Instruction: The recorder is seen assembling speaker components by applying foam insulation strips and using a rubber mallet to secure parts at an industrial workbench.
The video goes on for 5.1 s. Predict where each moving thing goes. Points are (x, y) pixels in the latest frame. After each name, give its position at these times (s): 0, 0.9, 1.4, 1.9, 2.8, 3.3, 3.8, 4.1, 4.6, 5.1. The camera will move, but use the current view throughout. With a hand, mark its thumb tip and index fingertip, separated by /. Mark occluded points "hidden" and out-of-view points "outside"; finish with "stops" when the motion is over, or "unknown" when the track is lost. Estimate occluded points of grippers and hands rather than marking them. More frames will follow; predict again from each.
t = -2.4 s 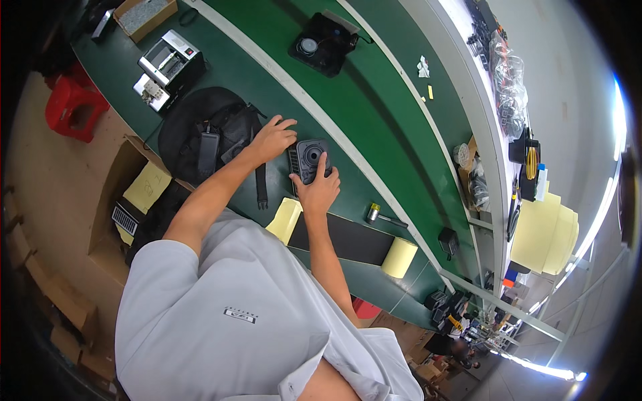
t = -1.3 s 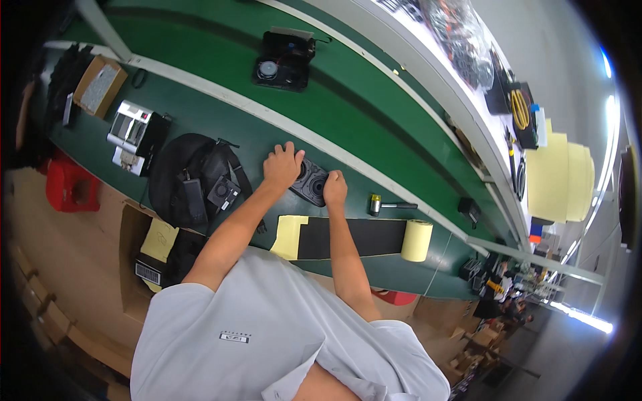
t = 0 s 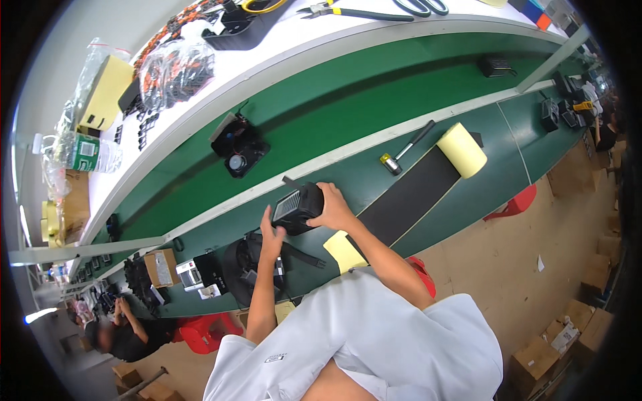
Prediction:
black portable speaker: (298, 209) (306, 256) (310, 267) (312, 195) (322, 204) (330, 203) (337, 214) (331, 211) stops
left hand: (279, 220)/(267, 207) (317, 277)/(309, 276) (322, 284)/(315, 265) (326, 203)/(327, 184) (339, 218)/(323, 191) (336, 197)/(322, 190) (339, 199)/(330, 193) (329, 200)/(325, 196) (318, 201)/(314, 205) (312, 201)/(311, 204)
right hand: (309, 221)/(317, 185) (334, 281)/(338, 231) (335, 288)/(333, 266) (346, 203)/(347, 186) (324, 186)/(330, 182) (354, 179)/(354, 188) (356, 190)/(357, 191) (353, 184)/(353, 187) (308, 150)/(314, 146) (387, 174)/(389, 176)

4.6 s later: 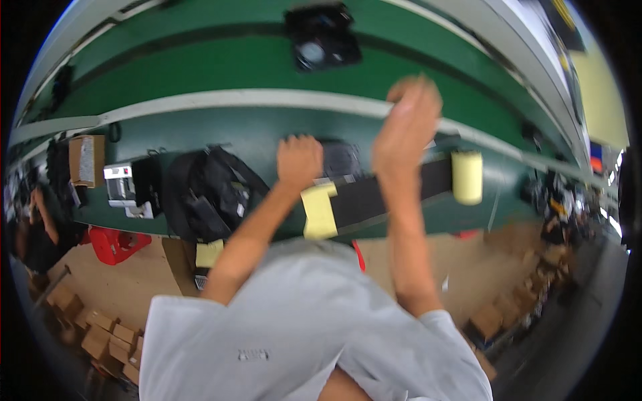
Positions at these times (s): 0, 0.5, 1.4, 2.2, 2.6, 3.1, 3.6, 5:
black portable speaker: (326, 160) (335, 166) (348, 166) (343, 144) (405, 123) hidden hidden (486, 109)
black portable speaker: (322, 38) (322, 38) (322, 38) (322, 38) (322, 38) (322, 38) (322, 38) (373, 83)
left hand: (319, 148)/(311, 150) (314, 145)/(308, 146) (307, 141)/(301, 143) (295, 124)/(287, 128) (289, 145)/(293, 143) (306, 176)/(308, 171) (312, 171)/(314, 169) (276, 184)/(280, 182)
right hand: (371, 101)/(376, 99) (401, 159)/(399, 160) (351, 167)/(356, 156) (335, 145)/(336, 148) (364, 124)/(382, 107) (431, 86)/(438, 71) (446, 92)/(440, 97) (378, 85)/(377, 80)

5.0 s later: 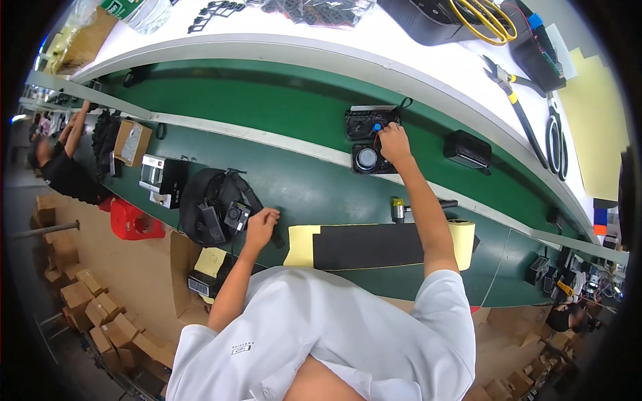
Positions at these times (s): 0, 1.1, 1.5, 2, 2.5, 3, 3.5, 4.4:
black portable speaker: (373, 139) (294, 194) (300, 193) (304, 192) stops
left hand: (273, 214)/(277, 214) (283, 205)/(274, 192) (286, 205)/(281, 192) (287, 209)/(283, 199) (303, 250)/(317, 235) (306, 247)/(323, 234) (301, 246)/(320, 233) (298, 245)/(317, 233)
right hand: (384, 142)/(384, 137) (301, 191)/(299, 189) (318, 231)/(330, 238) (317, 230)/(331, 243) (320, 234)/(333, 234) (331, 232)/(342, 234) (349, 227)/(347, 231) (334, 243)/(332, 228)

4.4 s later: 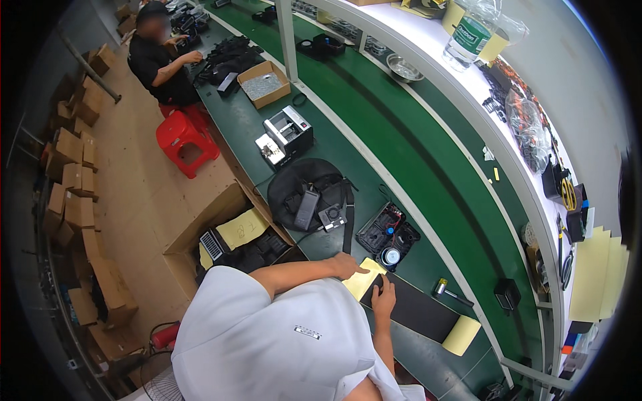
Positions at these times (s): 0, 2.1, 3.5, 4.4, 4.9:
small black foam square: (379, 281) (398, 262) (397, 261) (393, 250) hidden
left hand: (349, 273)/(368, 273) (375, 266)/(385, 260) (382, 271)/(386, 271) (380, 233)/(391, 218) (383, 235)/(396, 226)
right hand: (376, 287)/(383, 276) (398, 261)/(401, 261) (403, 273)/(398, 273) (409, 253)/(409, 240) (410, 253)/(416, 243)

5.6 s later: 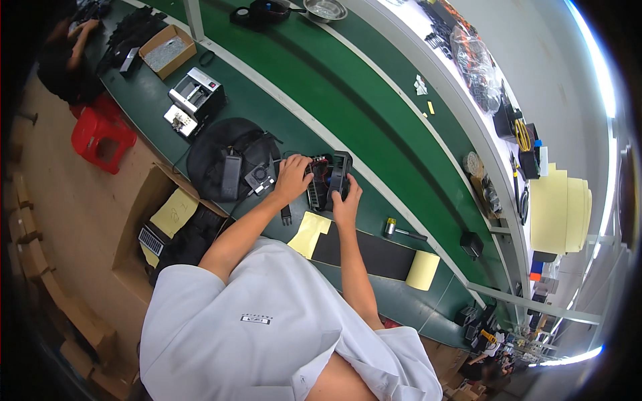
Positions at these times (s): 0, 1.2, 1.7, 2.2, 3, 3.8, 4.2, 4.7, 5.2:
left hand: (310, 174)/(311, 160) (320, 173)/(315, 154) (317, 174)/(312, 156) (318, 175)/(314, 159) (316, 179)/(313, 167) (310, 170)/(313, 161) (305, 179)/(304, 172) (303, 180)/(300, 172) (319, 159)/(310, 165)
right hand: (335, 193)/(350, 175) (324, 195)/(336, 171) (322, 195)/(333, 171) (319, 200)/(335, 175) (315, 204)/(335, 179) (327, 203)/(333, 175) (328, 175)/(343, 162) stops

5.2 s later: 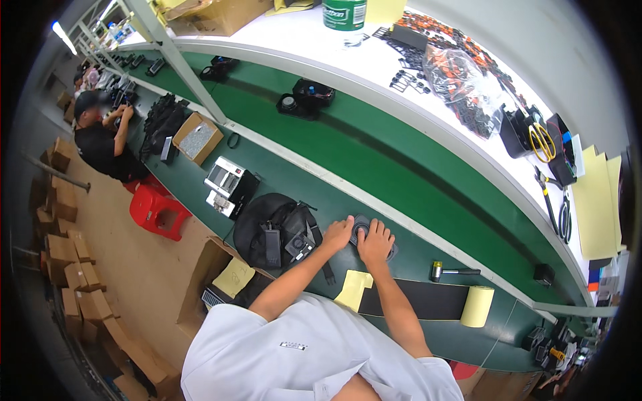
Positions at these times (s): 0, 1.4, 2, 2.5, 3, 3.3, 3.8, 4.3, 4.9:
black portable speaker: (370, 237) (365, 247) (362, 245) (372, 247) (371, 250) (371, 247) (362, 244) (363, 242) (371, 235)
left hand: (353, 218)/(349, 223) (359, 220)/(352, 224) (349, 223)/(340, 230) (382, 247)/(399, 229) (381, 257)/(394, 234) (385, 242)/(394, 223) (365, 228)/(352, 228) (369, 220)/(357, 222) (364, 213)/(356, 220)
right hand: (361, 231)/(375, 219) (397, 246)/(391, 248) (393, 235)/(391, 240) (411, 306)/(423, 309) unknown

